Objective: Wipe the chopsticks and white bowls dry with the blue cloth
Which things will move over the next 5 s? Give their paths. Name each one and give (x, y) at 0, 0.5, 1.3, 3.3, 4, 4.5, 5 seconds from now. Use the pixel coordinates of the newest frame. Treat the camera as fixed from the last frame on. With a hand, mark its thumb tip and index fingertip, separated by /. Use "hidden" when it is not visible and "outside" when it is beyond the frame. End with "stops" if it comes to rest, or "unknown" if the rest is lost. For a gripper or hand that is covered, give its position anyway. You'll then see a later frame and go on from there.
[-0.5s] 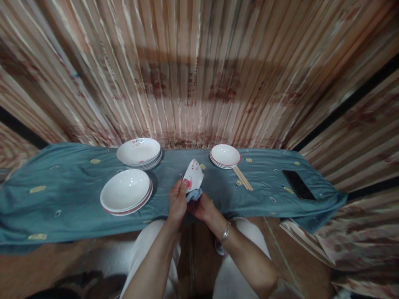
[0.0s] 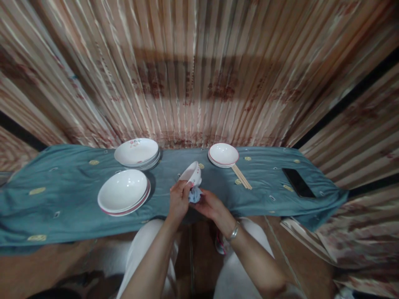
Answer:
white bowl with red flower: (191, 176) (191, 180) (199, 179) (223, 153) stops
blue cloth: (195, 195) (206, 199) (147, 208) stops
left hand: (192, 183)/(194, 189) (196, 188)/(198, 191) (208, 198)/(208, 185) (216, 164)/(208, 154) (136, 207)/(111, 195) (118, 206)/(102, 200) (118, 207)/(100, 200)
right hand: (194, 190)/(192, 189) (205, 187)/(202, 183) (216, 183)/(210, 180) (232, 156)/(240, 152) (169, 190)/(167, 185) (141, 192)/(142, 181) (143, 192)/(139, 179)

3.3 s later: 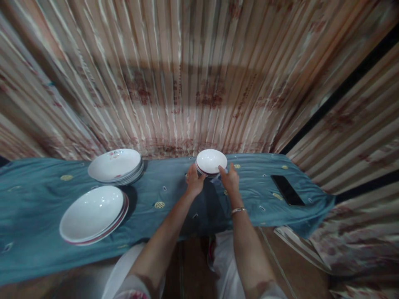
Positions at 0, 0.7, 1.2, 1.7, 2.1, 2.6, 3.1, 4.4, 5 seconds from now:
white bowl with red flower: (92, 213) (92, 213) (94, 216) (92, 217) (111, 200) (159, 189) (170, 200) (178, 203) (171, 197)
blue cloth: (123, 231) (123, 231) (123, 231) (123, 231) (123, 231) (123, 231) (176, 202) (179, 181) (183, 194)
left hand: (204, 175)/(196, 163) (106, 235)/(74, 222) (87, 233)/(69, 225) (86, 234)/(66, 225) (89, 235)/(77, 217) (151, 200)/(157, 196) (164, 205)/(167, 199) (170, 202)/(172, 193) (163, 200)/(161, 189)
right hand: (220, 166)/(229, 161) (149, 209)/(148, 202) (117, 213)/(119, 199) (118, 213)/(115, 197) (141, 200)/(141, 185) (177, 195)/(176, 187) (179, 202)/(177, 190) (182, 187)/(177, 182) (183, 207)/(179, 208)

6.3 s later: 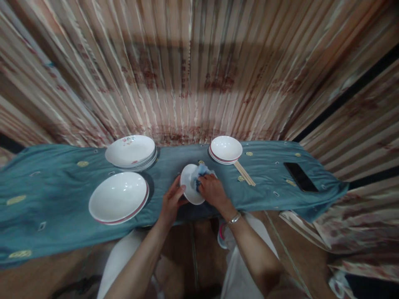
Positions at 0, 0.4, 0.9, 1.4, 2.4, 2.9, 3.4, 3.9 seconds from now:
white bowl with red flower: (193, 184) (193, 183) (200, 186) (201, 189) (184, 175) (186, 175) (194, 189) (191, 181)
blue cloth: (201, 174) (193, 188) (190, 186) (197, 176) (190, 184) (196, 180) (199, 176) (197, 173)
left hand: (186, 186)/(181, 175) (186, 185)/(182, 175) (187, 184)/(188, 177) (192, 189)/(189, 178) (180, 182)/(171, 169) (180, 185)/(171, 170) (185, 188)/(186, 183) (184, 187)/(182, 184)
right hand: (200, 184)/(198, 183) (198, 199)/(189, 197) (191, 188)/(185, 176) (201, 172)/(197, 166) (192, 185)/(195, 188) (197, 182)/(196, 183) (207, 178)/(202, 171) (205, 177)/(203, 177)

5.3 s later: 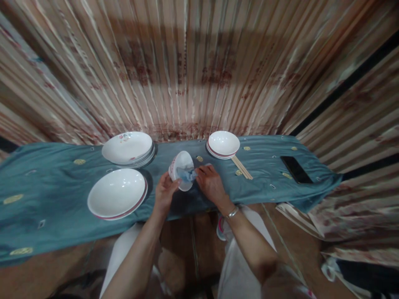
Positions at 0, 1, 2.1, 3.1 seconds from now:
white bowl with red flower: (181, 170) (188, 175) (187, 172) (193, 182)
blue cloth: (188, 174) (195, 162) (197, 158) hidden
left hand: (181, 179)/(174, 172) (185, 182)/(183, 177) (193, 185)/(184, 171) (174, 176)/(183, 177)
right hand: (196, 176)/(194, 175) (190, 178)/(186, 170) (192, 170)/(192, 163) (208, 165)/(204, 168)

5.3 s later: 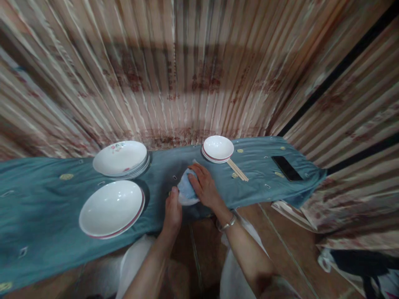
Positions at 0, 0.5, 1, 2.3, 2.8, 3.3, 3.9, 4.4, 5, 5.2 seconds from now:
blue cloth: (188, 184) (194, 180) (189, 185) (203, 184) (188, 180) (199, 180) (206, 183) (210, 174) (196, 181) (190, 185)
right hand: (191, 176)/(187, 168) (195, 173)/(191, 167) (189, 176)/(186, 171) (200, 181)/(196, 170) (186, 187)/(183, 171) (199, 172)/(192, 166) (205, 175)/(196, 176) (209, 165)/(205, 172) (193, 177)/(191, 177) (186, 184)/(186, 178)

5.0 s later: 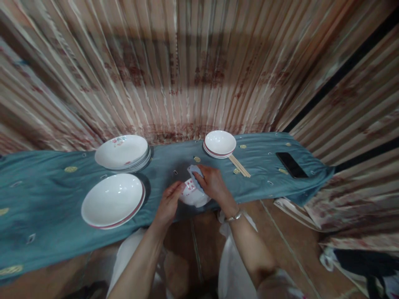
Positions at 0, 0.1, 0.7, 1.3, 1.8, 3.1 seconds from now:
white bowl with red flower: (195, 192) (192, 191) (192, 186) (183, 175) stops
blue cloth: (195, 175) (190, 179) (205, 176) (201, 180) (192, 176) (199, 182)
left hand: (186, 184)/(187, 188) (185, 185)/(185, 188) (178, 182)/(179, 183) (169, 175)/(176, 169) (166, 172)/(175, 167) (168, 174)/(172, 166)
right hand: (193, 172)/(191, 171) (185, 178)/(185, 173) (202, 167)/(195, 169) (204, 175)/(199, 164) (186, 184)/(199, 162) (202, 170)/(198, 164)

